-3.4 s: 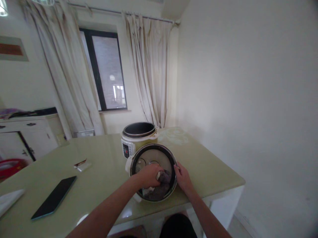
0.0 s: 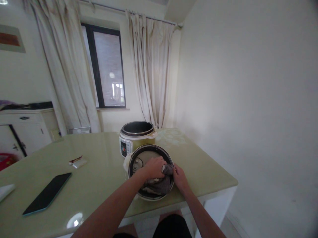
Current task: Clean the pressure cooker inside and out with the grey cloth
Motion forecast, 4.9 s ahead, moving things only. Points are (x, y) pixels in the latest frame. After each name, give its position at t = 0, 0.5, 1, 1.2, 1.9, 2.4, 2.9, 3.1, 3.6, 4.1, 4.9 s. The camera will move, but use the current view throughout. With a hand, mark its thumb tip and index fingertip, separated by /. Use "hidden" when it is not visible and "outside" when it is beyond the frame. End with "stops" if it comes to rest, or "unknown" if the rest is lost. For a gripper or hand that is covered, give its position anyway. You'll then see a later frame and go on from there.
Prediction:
grey cloth: (160, 182) (147, 172) (155, 186) (147, 186) (161, 178) (144, 181) (160, 181) (152, 186) (154, 177) (150, 187) (161, 175)
left hand: (163, 176)/(165, 169) (149, 160)/(153, 154) (158, 181)/(162, 173) (147, 183)/(153, 177) (160, 170)/(162, 165) (145, 174)/(151, 165) (159, 173)/(162, 169) (150, 182)/(157, 173) (155, 163)/(159, 160) (150, 182)/(156, 174) (161, 164)/(163, 157)

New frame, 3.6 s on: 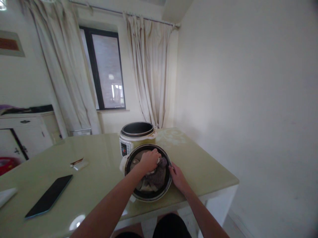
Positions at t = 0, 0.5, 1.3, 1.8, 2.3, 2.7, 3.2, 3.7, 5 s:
grey cloth: (155, 177) (150, 187) (161, 174) (163, 182) (145, 181) (147, 167) (164, 169) (164, 185) (163, 161)
left hand: (155, 162)/(159, 160) (150, 182)/(156, 174) (161, 164)/(163, 157) (166, 183)/(166, 172) (144, 176)/(152, 172) (144, 157)/(150, 155) (163, 163)/(165, 155) (162, 186)/(168, 180) (160, 152)/(162, 148)

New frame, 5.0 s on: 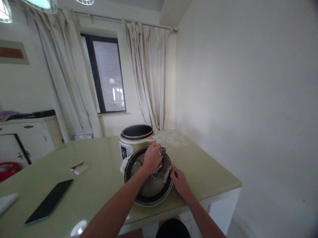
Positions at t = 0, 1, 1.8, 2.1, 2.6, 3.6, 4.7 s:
grey cloth: (163, 165) (159, 191) (147, 160) (162, 159) (165, 184) (142, 168) (147, 158)
left hand: (160, 155)/(161, 150) (156, 200)/(163, 183) (144, 156)/(150, 150) (162, 159)/(163, 151) (165, 185)/(169, 174) (141, 161)/(145, 155) (145, 153)/(147, 146)

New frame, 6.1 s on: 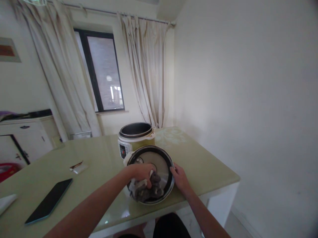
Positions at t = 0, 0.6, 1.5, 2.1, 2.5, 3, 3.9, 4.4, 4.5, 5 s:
grey cloth: (147, 188) (166, 175) (147, 190) (168, 178) (152, 173) (151, 184) (151, 159) (160, 163) (158, 157) (148, 154)
pressure cooker lid: (150, 175) (150, 173) (151, 172) (152, 171) (151, 172) (152, 169) (155, 170) stops
left hand: (148, 188)/(154, 183) (168, 173)/(168, 166) (147, 196)/(153, 182) (168, 176)/(170, 170) (153, 169)/(155, 161) (155, 185)/(152, 159) (134, 172)/(135, 164) (135, 172)/(130, 163) stops
right hand: (169, 166)/(166, 167) (170, 167)/(166, 167) (171, 165)/(167, 166) (171, 164)/(168, 166) (171, 165)/(168, 166) (146, 199)/(147, 170) (150, 164)/(148, 152) (162, 170)/(159, 159) (160, 159)/(156, 150) (141, 155)/(139, 154)

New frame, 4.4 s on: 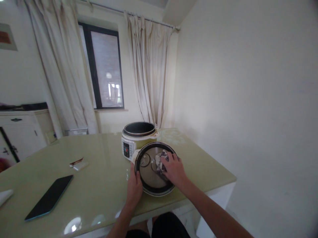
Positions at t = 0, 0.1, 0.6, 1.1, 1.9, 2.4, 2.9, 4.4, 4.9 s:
grey cloth: (162, 163) (161, 157) (151, 153) (169, 186) (166, 164) (155, 180) (157, 183) hidden (192, 178)
pressure cooker lid: (157, 169) (156, 170) (157, 169) (157, 169) (157, 169) (156, 169) (157, 169) hidden (171, 139)
right hand: (165, 170)/(161, 159) (163, 158)/(159, 149) (144, 154)/(142, 153) (159, 182)/(154, 170) (165, 160)/(159, 155) (151, 182)/(150, 170) (150, 178)/(148, 168) unknown

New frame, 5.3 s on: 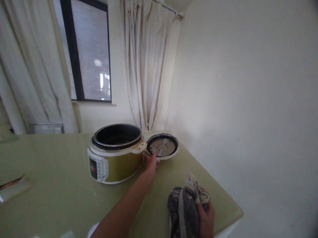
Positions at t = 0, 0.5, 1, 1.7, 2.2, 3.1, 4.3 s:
grey cloth: (186, 209) (186, 210) (185, 209) (187, 218) (189, 205) (185, 209) (130, 175)
black and copper inner pot: (118, 137) (118, 137) (118, 134) (153, 190) (143, 230) (133, 214) (130, 224)
left hand: (155, 154)/(150, 152) (135, 142)/(130, 144) (131, 133)/(123, 140) (159, 202)/(134, 206) outside (144, 237)/outside (122, 161)/(125, 151)
right hand: (195, 195)/(197, 187) (195, 195)/(196, 187) (193, 194)/(195, 185) (197, 193)/(198, 187) (196, 191)/(195, 185) (197, 194)/(196, 187) (142, 163)/(148, 154)

